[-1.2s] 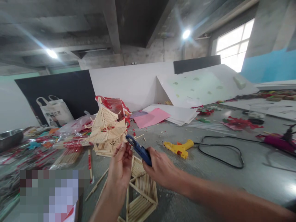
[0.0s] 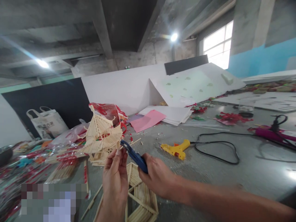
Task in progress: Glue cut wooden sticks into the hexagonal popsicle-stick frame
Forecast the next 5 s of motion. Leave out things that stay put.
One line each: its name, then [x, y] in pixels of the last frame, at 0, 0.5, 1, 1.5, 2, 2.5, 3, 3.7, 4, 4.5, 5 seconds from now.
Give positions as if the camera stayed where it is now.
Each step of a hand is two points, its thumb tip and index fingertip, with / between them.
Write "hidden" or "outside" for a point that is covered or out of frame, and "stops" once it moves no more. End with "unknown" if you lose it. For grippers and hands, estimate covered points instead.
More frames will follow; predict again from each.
right hand: [142, 169]/[141, 167] [142, 169]/[141, 167] [142, 171]/[141, 168] [142, 171]/[141, 169] [138, 174]/[144, 182] [136, 175]/[143, 182] [139, 175]/[142, 182] [143, 170]/[144, 166] [143, 171]/[144, 167] [141, 169]/[143, 166] [140, 164]/[139, 164]

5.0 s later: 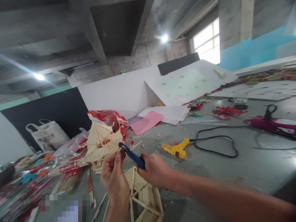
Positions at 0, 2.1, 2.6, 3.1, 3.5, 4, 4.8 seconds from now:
blue cutting pliers: [136, 158] [137, 143] stops
yellow hot glue gun: [176, 149] [175, 150] [157, 131] [152, 148] [156, 149] stops
short cut wooden stick: [120, 150] [128, 157] [129, 156] [125, 155] [128, 156] stops
left hand: [119, 154]/[117, 154] [131, 160]/[130, 159] [132, 160]/[131, 160] [129, 157]/[130, 158] [130, 159]/[130, 159] stops
right hand: [141, 167]/[141, 167] [185, 149]/[178, 147] [167, 136]/[159, 130] [156, 158]/[153, 154] [154, 159]/[155, 155] [155, 161]/[156, 157] [154, 161]/[159, 157]

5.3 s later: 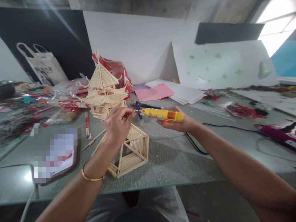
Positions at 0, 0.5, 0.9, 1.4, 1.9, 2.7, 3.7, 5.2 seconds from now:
yellow hot glue gun: [163, 114] [162, 115] [157, 123] [160, 123] [158, 123] [159, 111] [165, 115] [164, 116]
short cut wooden stick: [134, 110] [132, 108] [124, 108] [129, 109] [129, 109] [134, 115] [132, 150] hidden
left hand: [133, 114]/[132, 114] [132, 112]/[130, 111] [123, 106]/[121, 108] [127, 107]/[126, 109] [128, 107]/[126, 110] [138, 117]/[134, 119] [126, 151]/[128, 154] [125, 150]/[127, 154]
right hand: [159, 124]/[166, 123] [159, 123]/[162, 123] [157, 126]/[158, 125] [157, 128]/[159, 127] [156, 127]/[159, 127] [161, 117]/[162, 114] [168, 121]/[166, 119] [167, 121]/[166, 119]

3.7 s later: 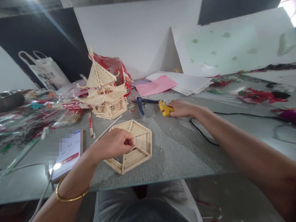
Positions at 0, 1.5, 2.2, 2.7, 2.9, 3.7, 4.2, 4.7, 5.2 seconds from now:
right hand: [171, 114]/[169, 112] [170, 115]/[169, 113] [170, 115]/[169, 112] [170, 115]/[169, 113] [170, 115]/[169, 113] [169, 115]/[169, 113] [170, 115]/[169, 112] [155, 127]/[151, 123] [148, 159]/[144, 151]

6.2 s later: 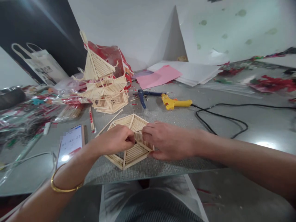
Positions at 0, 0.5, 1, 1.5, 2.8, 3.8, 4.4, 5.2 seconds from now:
hexagonal wooden stick frame: [129, 140] [129, 140] [129, 140] [129, 140] [126, 139] [125, 141] [124, 142] [99, 124]
left hand: [130, 145]/[132, 149] [129, 143]/[132, 148] [131, 142]/[132, 146] [131, 144]/[132, 148] [143, 168]/[135, 152] [136, 163]/[131, 150] [142, 163]/[137, 152] [74, 133]/[73, 121]
right hand: [151, 154]/[145, 147] [151, 155]/[146, 147] [151, 154]/[147, 145] [150, 154]/[149, 146] [146, 156]/[145, 141] [152, 126]/[152, 130] [151, 128]/[156, 133] [112, 73]/[115, 84]

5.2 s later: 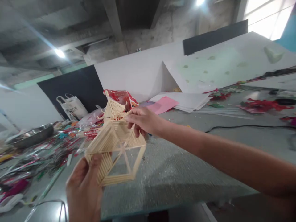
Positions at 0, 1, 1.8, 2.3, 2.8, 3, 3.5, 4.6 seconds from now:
hexagonal wooden stick frame: [118, 151] [143, 172] stops
left hand: [103, 159]/[101, 150] [128, 169]/[130, 164] [128, 170]/[130, 164] [128, 170]/[131, 166] [128, 172]/[131, 167] [127, 171]/[131, 167] [129, 175]/[130, 167] [127, 173]/[131, 169]
right hand: [128, 121]/[129, 125] [139, 172]/[138, 172] [141, 172]/[138, 171] [141, 175]/[137, 173] [139, 170]/[136, 169] [144, 144]/[143, 142] [139, 174]/[134, 171] [149, 142]/[148, 140]

